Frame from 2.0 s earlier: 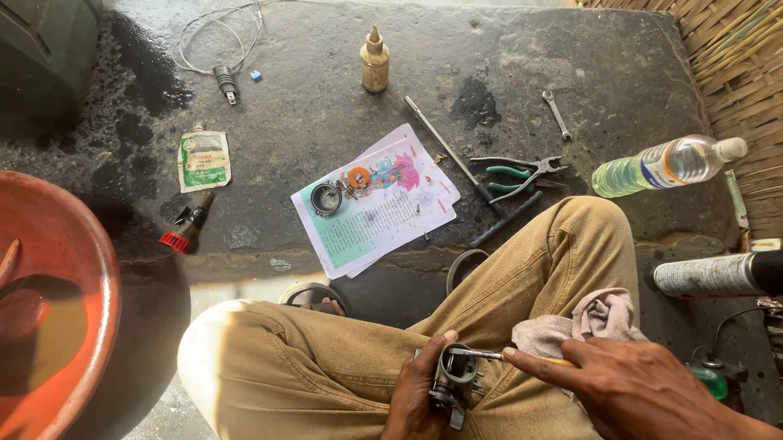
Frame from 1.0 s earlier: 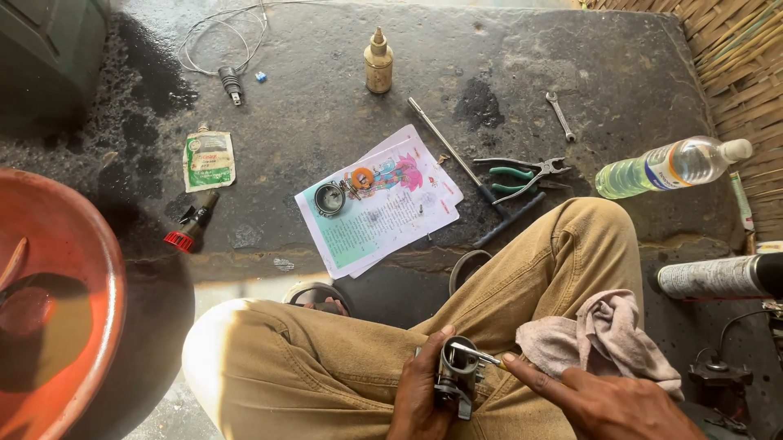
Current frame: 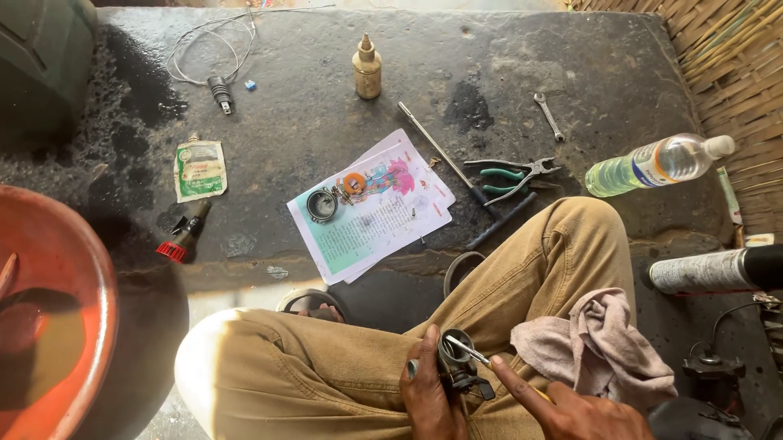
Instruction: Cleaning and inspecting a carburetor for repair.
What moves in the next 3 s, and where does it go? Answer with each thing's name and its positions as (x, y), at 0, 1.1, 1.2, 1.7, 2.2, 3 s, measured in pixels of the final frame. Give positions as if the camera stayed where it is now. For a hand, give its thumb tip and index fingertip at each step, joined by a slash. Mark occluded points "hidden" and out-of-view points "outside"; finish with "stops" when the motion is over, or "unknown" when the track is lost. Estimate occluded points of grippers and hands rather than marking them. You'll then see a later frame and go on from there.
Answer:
green-handled screwdriver with yellow sleeve: (547, 398) (552, 403) (554, 400) (556, 393) (561, 387) (575, 385)
left hand: (429, 329)/(444, 342) (438, 328)/(454, 340) (438, 328)/(455, 343) (437, 328)/(453, 342) (440, 326)/(455, 339) (450, 331)/(462, 344)
right hand: (541, 405)/(503, 365) (539, 413)/(518, 370) (544, 407)/(510, 358) (548, 406)/(516, 358) (554, 401)/(515, 348) (566, 392)/(516, 346)

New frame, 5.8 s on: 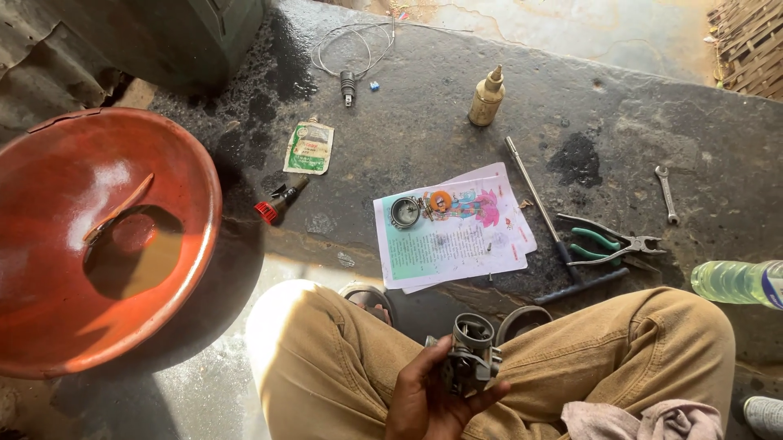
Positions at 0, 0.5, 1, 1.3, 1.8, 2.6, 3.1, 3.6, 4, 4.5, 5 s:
gray metal carburetor: (470, 353) (464, 371) (443, 354) (445, 357) (444, 372) (439, 376) (435, 372) stops
left hand: (441, 340)/(468, 338) (435, 345)/(470, 336) (402, 306)/(458, 323) (407, 320)/(453, 326) (410, 329)/(464, 345) (411, 339)/(446, 350) stops

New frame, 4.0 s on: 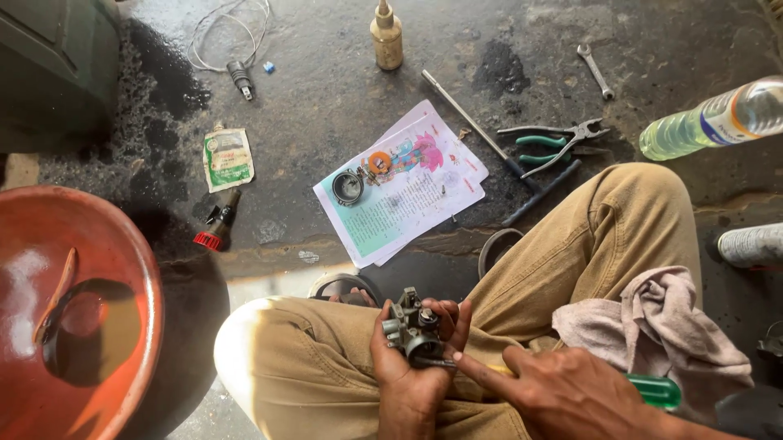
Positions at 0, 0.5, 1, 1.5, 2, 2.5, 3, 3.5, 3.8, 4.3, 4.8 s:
green-handled screwdriver with yellow sleeve: (531, 375) (539, 372) (547, 375) (545, 371) (543, 389) (544, 384) (542, 376) (539, 384) (541, 376) (543, 361) (547, 358)
left hand: (387, 304)/(423, 303) (387, 304)/(421, 304) (383, 304)/(419, 301) (379, 306)/(415, 298) (378, 313)/(411, 295) (375, 315)/(406, 295) (376, 314)/(406, 293) stops
right hand: (524, 391)/(464, 350) (515, 396)/(476, 350) (527, 386)/(480, 348) (538, 388)/(494, 345) (539, 385)/(484, 351) (546, 384)/(497, 349) (538, 386)/(490, 342) (515, 395)/(488, 350) (528, 383)/(481, 343) stops

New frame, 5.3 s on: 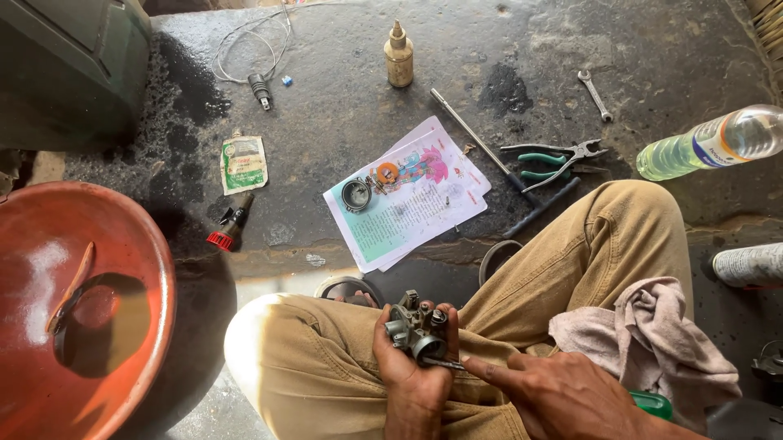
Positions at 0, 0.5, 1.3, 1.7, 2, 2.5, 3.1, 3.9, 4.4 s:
left hand: (385, 310)/(416, 302) (386, 308)/(425, 305) (395, 307)/(425, 305) (396, 307)/(430, 305) (398, 306)/(430, 305) (408, 313)/(430, 307) (403, 309)/(430, 306) (394, 309)/(419, 302) (394, 309)/(418, 301)
right hand: (517, 392)/(473, 359) (513, 396)/(470, 348) (510, 397)/(473, 355) (506, 388)/(460, 349) (516, 391)/(474, 353) (500, 394)/(459, 350) (506, 397)/(473, 363) (523, 392)/(485, 353) (526, 396)/(485, 351)

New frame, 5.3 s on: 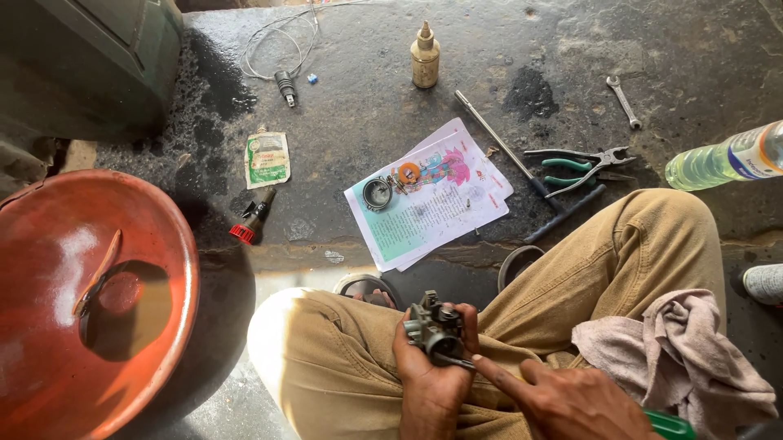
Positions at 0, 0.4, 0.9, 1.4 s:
right hand: (532, 398)/(482, 352) (541, 402)/(508, 357) (542, 395)/(503, 349) (535, 394)/(503, 359)

